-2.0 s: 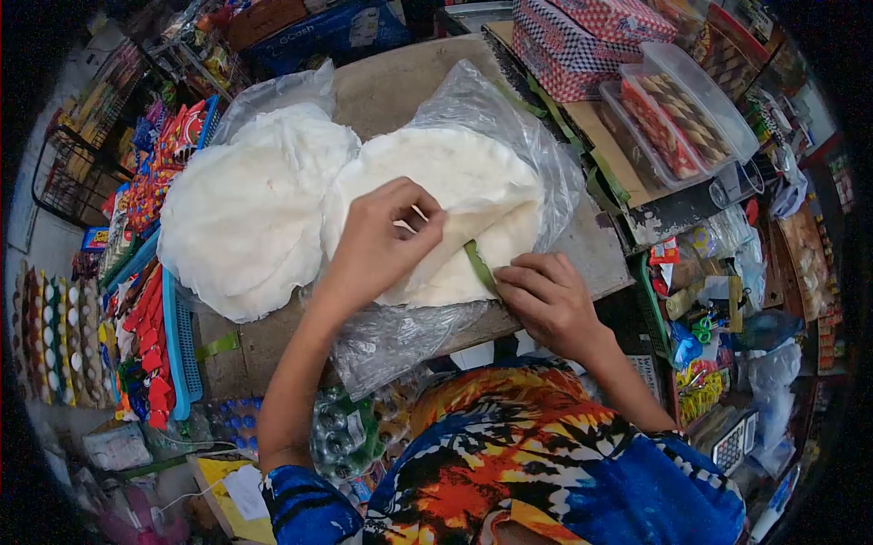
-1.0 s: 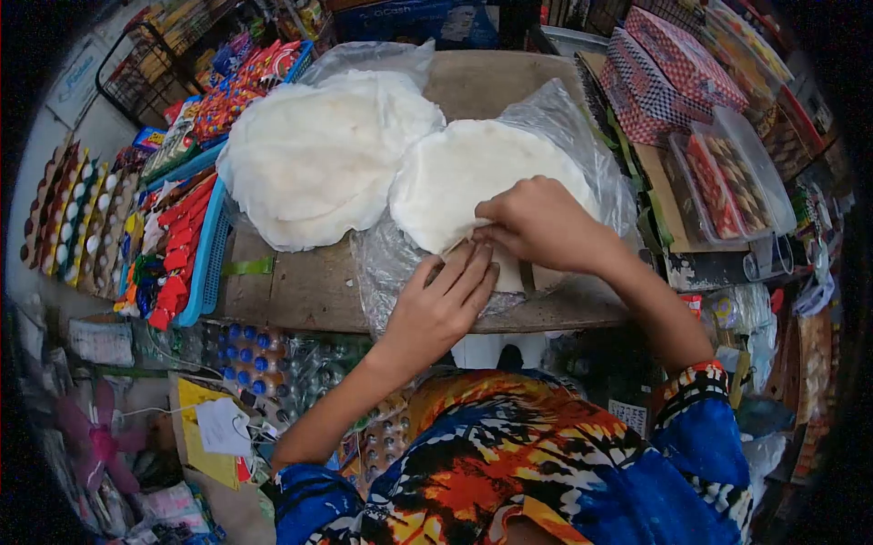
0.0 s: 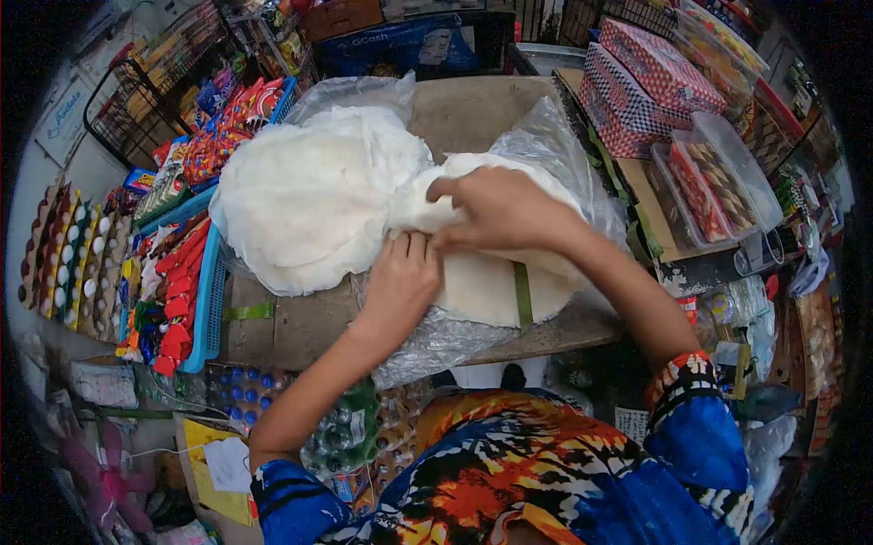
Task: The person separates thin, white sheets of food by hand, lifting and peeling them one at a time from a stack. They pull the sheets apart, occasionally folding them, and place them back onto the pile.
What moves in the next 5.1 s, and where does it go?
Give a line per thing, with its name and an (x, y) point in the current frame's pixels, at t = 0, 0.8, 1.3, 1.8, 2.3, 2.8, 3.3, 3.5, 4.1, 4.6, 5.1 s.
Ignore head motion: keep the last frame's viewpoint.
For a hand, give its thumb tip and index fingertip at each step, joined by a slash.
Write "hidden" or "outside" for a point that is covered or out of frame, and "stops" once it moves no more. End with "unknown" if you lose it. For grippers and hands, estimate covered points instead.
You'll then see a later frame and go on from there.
thin stack of round white wrappers: (498, 193) (594, 148) (578, 159) (583, 234) (662, 300) (741, 437) (724, 220) (564, 162) (506, 197) (507, 206) (514, 210)
green leaf strip: (522, 294) (637, 202) (584, 225) (522, 311) (600, 345) (723, 499) (740, 370) (642, 229) (584, 218) (546, 218) (558, 230)
left hand: (421, 264)/(423, 246) (421, 269)/(420, 255) (528, 223)/(532, 180) (524, 218)/(521, 179) (537, 204)/(522, 179) (532, 199)/(513, 181) (541, 159)/(554, 171) (415, 120)/(486, 142) (442, 160)/(455, 157) (477, 201)/(487, 172) (487, 236)/(486, 182)
right hand: (448, 223)/(446, 200) (666, 107)/(656, 109) (621, 122)/(616, 124) (593, 289)/(583, 308) (690, 402)/(708, 363) (750, 434)/(771, 393) (712, 241)/(700, 197) (633, 125)/(621, 106) (494, 273)/(478, 243) (502, 173)/(503, 172) (489, 182)/(483, 176)

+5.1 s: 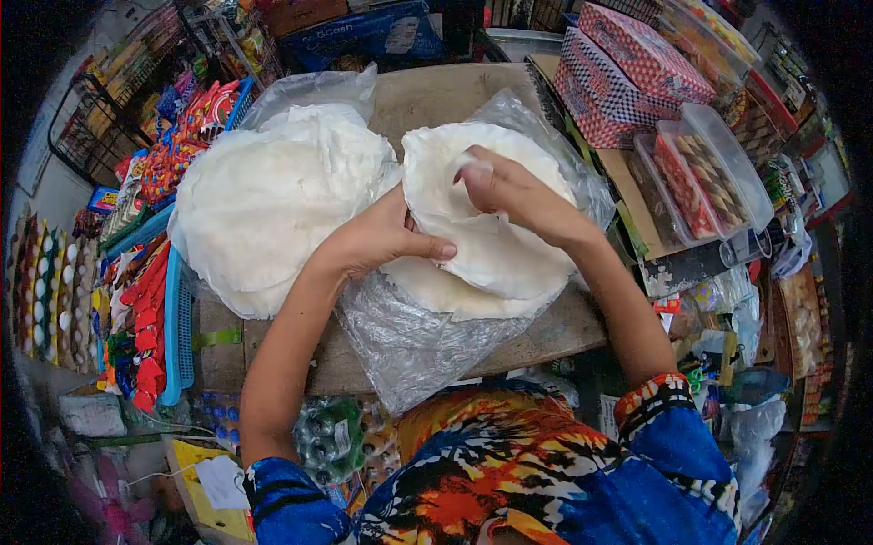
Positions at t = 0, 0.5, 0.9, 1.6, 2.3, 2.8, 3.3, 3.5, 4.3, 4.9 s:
thin stack of round white wrappers: (487, 218) (493, 235) (494, 236) (495, 213) (490, 242) (490, 225) (466, 206) (477, 233) (464, 254) (475, 247)
green leaf strip: (536, 232) (546, 242) (554, 250) hidden hidden hidden hidden hidden (249, 262) (255, 257)
torn translucent white wrapper: (488, 191) (507, 175) (508, 193) (523, 166) (504, 203) (532, 161) (625, 128) (698, 130) (241, 197) (268, 190)
left hand: (458, 249)/(455, 186) (450, 236)/(445, 211) (429, 185)/(429, 172) (420, 193)/(427, 190) (445, 202)/(441, 179) (443, 211)/(438, 196) (396, 167)/(406, 175) (398, 174)/(407, 181) (375, 177)/(388, 156) (390, 228)/(416, 158)
right hand: (458, 189)/(452, 180) (535, 160)/(530, 135) (503, 181)/(483, 133) (533, 122)/(536, 133) (454, 180)/(464, 150) (534, 112)/(528, 113) (678, 92)/(670, 93) (747, 79)/(730, 71) (244, 239)/(248, 200) (414, 210)/(429, 227)

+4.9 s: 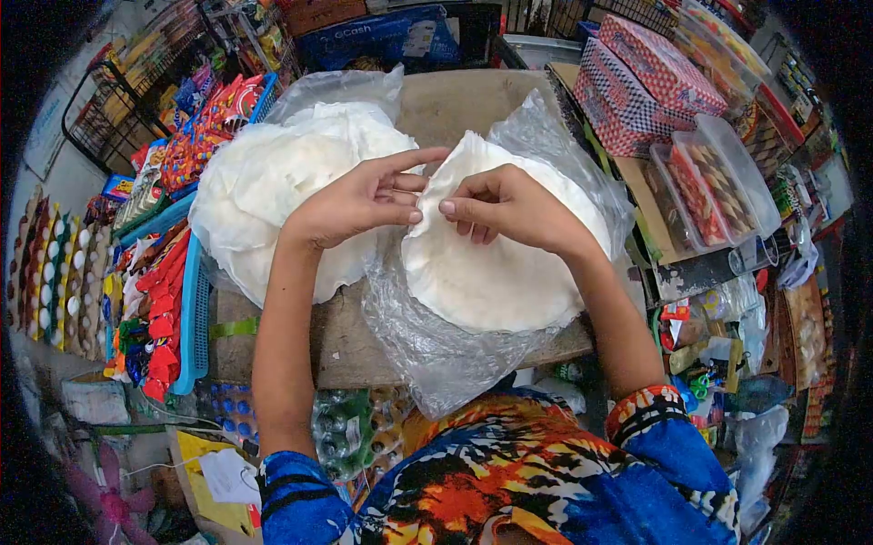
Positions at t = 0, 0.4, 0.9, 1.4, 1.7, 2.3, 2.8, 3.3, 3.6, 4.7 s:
thin stack of round white wrappers: (505, 245) (510, 247) (514, 245) (512, 244) (509, 243) (514, 243) (498, 235) (498, 235) (498, 229) (508, 213)
left hand: (425, 223)/(450, 157) (449, 212)/(456, 165) (446, 205)/(454, 156) (442, 205)/(450, 153) (439, 190)/(448, 145) (437, 180)/(440, 146) (436, 216)/(438, 158) (428, 230)/(440, 180) (424, 206)/(448, 151) (432, 198)/(443, 186)
right hand: (447, 207)/(460, 225) (445, 213)/(462, 225) (461, 210)/(469, 222) (473, 206)/(483, 217) (458, 194)/(472, 203) (459, 208)/(452, 193) (760, 462)/(757, 465) unknown

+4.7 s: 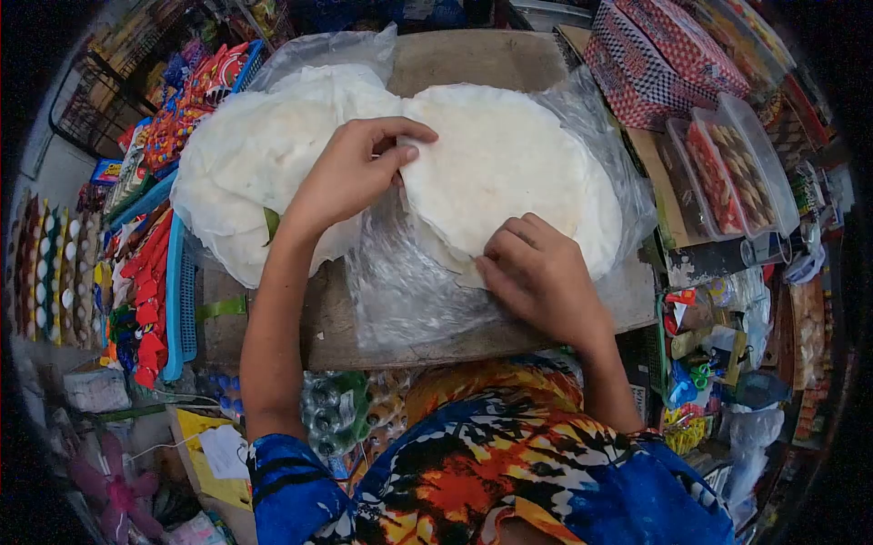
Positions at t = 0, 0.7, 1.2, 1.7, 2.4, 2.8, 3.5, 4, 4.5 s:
thin stack of round white wrappers: (507, 184) (537, 182) (514, 188) (516, 194) (506, 212) (501, 228) (488, 186) (493, 240) (498, 236)
thin round white wrapper: hidden hidden hidden hidden (492, 240) (497, 202) (519, 164) (531, 218) (526, 229)
left hand: (421, 165)/(435, 151) (464, 233)/(457, 166) (448, 263)/(423, 191) (479, 267)/(438, 183) (452, 266)/(435, 200) (436, 266)/(427, 211) (399, 212)/(395, 174) (430, 173)/(430, 135) (432, 176)/(437, 122)
right hand: (488, 271)/(491, 253) (493, 257)/(492, 244) (484, 250)/(489, 239) (505, 234)/(505, 227) (518, 220)/(526, 206) (489, 163)/(501, 159) (574, 161)/(579, 170) (510, 178)/(524, 158) (438, 189)/(457, 163)

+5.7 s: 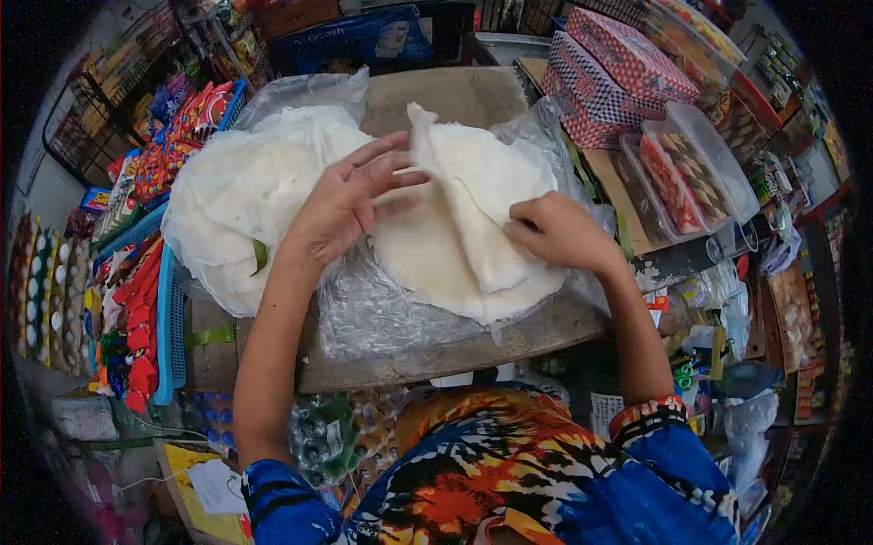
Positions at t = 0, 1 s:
thin stack of round white wrappers: (488, 198) (407, 186)
left hand: (397, 174)/(411, 154) (329, 140)/(369, 140)
right hand: (508, 228)/(526, 230) (486, 203)/(503, 220)

